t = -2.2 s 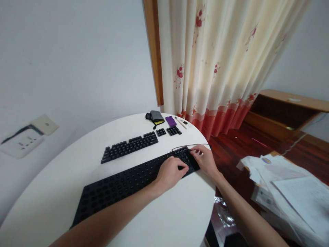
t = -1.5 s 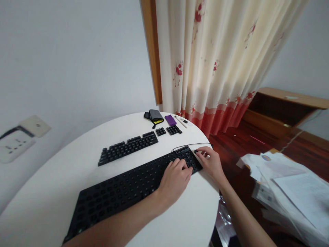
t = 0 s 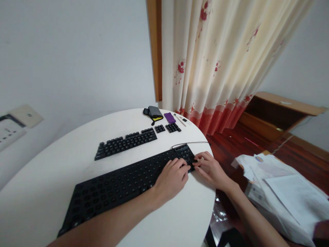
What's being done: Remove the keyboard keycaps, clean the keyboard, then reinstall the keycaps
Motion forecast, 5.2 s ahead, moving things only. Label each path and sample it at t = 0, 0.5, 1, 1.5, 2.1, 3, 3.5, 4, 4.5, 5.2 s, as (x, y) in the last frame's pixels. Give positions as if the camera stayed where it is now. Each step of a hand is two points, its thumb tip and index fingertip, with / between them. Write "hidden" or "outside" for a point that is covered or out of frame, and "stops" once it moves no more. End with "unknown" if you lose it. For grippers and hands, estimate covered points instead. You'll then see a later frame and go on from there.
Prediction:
long black keycap: (179, 130) (179, 130) (178, 129) (189, 136) (198, 162) (196, 163) (196, 161) (197, 163) stops
left hand: (187, 171)/(192, 169) (187, 171)/(192, 169) (187, 172)/(191, 171) (187, 172)/(192, 168) (191, 175)/(195, 165) (192, 174)/(195, 165) (191, 174)/(194, 167) (191, 174)/(195, 164) (191, 175)/(194, 167) (130, 166)/(136, 163)
right hand: (196, 167)/(192, 167) (196, 152)/(193, 152) (180, 130)/(180, 130) (192, 138)/(191, 136) (199, 163)/(197, 160) (198, 162)/(194, 166) (197, 163)/(193, 162) (202, 165)/(196, 159) (200, 164)/(195, 157) (198, 169)/(196, 161)

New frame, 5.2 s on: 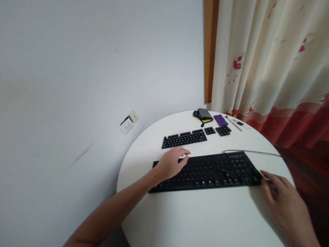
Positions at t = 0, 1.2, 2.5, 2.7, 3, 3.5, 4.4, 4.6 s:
wide black Shift keycap: (165, 146) (165, 146) (165, 146) (165, 147) (164, 150) (161, 156) (165, 182) (164, 181)
black keycap: hidden hidden hidden (169, 146) (168, 146) (168, 151) (180, 170) (179, 169)
left hand: (187, 156)/(191, 155) (149, 168)/(151, 163) (163, 149)/(165, 145) (162, 150)/(165, 145) (162, 151)/(165, 149) (161, 157)/(163, 156) (165, 180)/(168, 181) (165, 182)/(168, 182)

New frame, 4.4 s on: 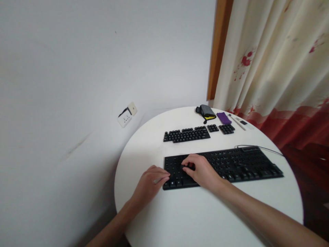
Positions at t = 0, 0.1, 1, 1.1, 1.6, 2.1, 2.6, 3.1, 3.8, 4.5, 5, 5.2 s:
black keycap: (184, 167) (183, 167) (181, 169) (180, 169) (181, 170) (177, 176) (175, 177) (175, 178) (173, 177) (173, 177) hidden hidden
black keycap: hidden hidden hidden hidden (174, 141) (174, 141) (173, 141) (174, 142) (174, 145) (176, 145) (183, 157) (183, 158)
black keycap: hidden hidden hidden hidden (177, 141) (177, 141) (177, 141) (177, 141) (177, 144) (180, 145) (186, 157) (186, 159)
left hand: (168, 177)/(171, 178) (168, 179)/(171, 179) (169, 167)/(170, 172) (169, 150)/(171, 153) (173, 142)/(175, 138) (174, 140)/(175, 140) (173, 140)/(176, 140) (176, 142)/(178, 139) (177, 145)/(179, 142) (180, 147)/(181, 145) (187, 161)/(187, 159) (187, 164)/(188, 161)
right hand: (184, 169)/(182, 167) (185, 169)/(182, 167) (182, 172)/(179, 170) (182, 172)/(179, 170) (182, 172)/(179, 171) (178, 177)/(176, 177) (176, 179)/(178, 183) (176, 180)/(180, 184) (179, 167)/(180, 173) (186, 157)/(184, 157) (186, 160)/(185, 159) (187, 162)/(186, 162)

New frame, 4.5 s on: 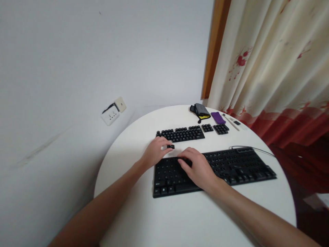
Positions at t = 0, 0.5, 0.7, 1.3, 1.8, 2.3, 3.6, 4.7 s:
black keycap: (169, 147) (176, 160) (176, 162) (175, 162) (175, 180) (174, 182) (172, 180) hidden
black keycap: (173, 147) (180, 161) (180, 163) (186, 158) (186, 158) (186, 158) (183, 166) (178, 179)
left hand: (173, 149)/(174, 147) (181, 165)/(181, 162) (181, 168)/(181, 164) (177, 167)/(178, 162) (176, 185)/(178, 181) (176, 186)/(177, 183) (177, 179)/(180, 165) (176, 178)/(180, 166)
right hand: (180, 160)/(177, 160) (180, 164)/(179, 163) (181, 166)/(180, 166) (186, 159)/(187, 161) (186, 159)/(186, 161) (186, 160)/(186, 161) (184, 169)/(180, 170) (179, 182)/(181, 184)

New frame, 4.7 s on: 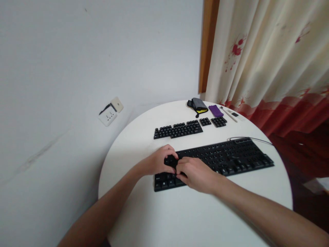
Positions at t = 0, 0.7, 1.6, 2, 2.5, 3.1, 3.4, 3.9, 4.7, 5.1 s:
left hand: (175, 172)/(179, 160) (175, 172)/(179, 160) (171, 147)/(173, 147) (173, 137)/(177, 134) (174, 139)/(177, 136) (173, 141)/(175, 136) (167, 136)/(172, 134) (166, 136)/(172, 134) (163, 136)/(171, 134) (162, 135)/(171, 133)
right hand: (178, 176)/(180, 178) (180, 173)/(181, 177) (180, 172)/(182, 176) (182, 159)/(183, 164) (184, 156)/(183, 162) stops

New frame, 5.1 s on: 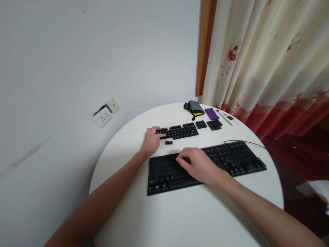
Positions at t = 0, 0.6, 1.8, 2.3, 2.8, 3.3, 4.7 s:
black keycap: (167, 143) (167, 142) (177, 166) (178, 173) stops
black keycap: (171, 142) (170, 142) (185, 154) (183, 154) (183, 154) (182, 155) (182, 160)
left hand: (158, 137)/(167, 136) (170, 144)/(170, 140) (179, 170)/(180, 165) (179, 174)/(180, 176) (180, 176)/(181, 177) (183, 179)/(181, 178) (180, 176)/(178, 174)
right hand: (179, 159)/(178, 164) (179, 157)/(179, 163) (185, 157)/(183, 158) (184, 155)/(183, 157) (183, 156)/(182, 158) (182, 156)/(181, 158) (184, 161)/(182, 164)

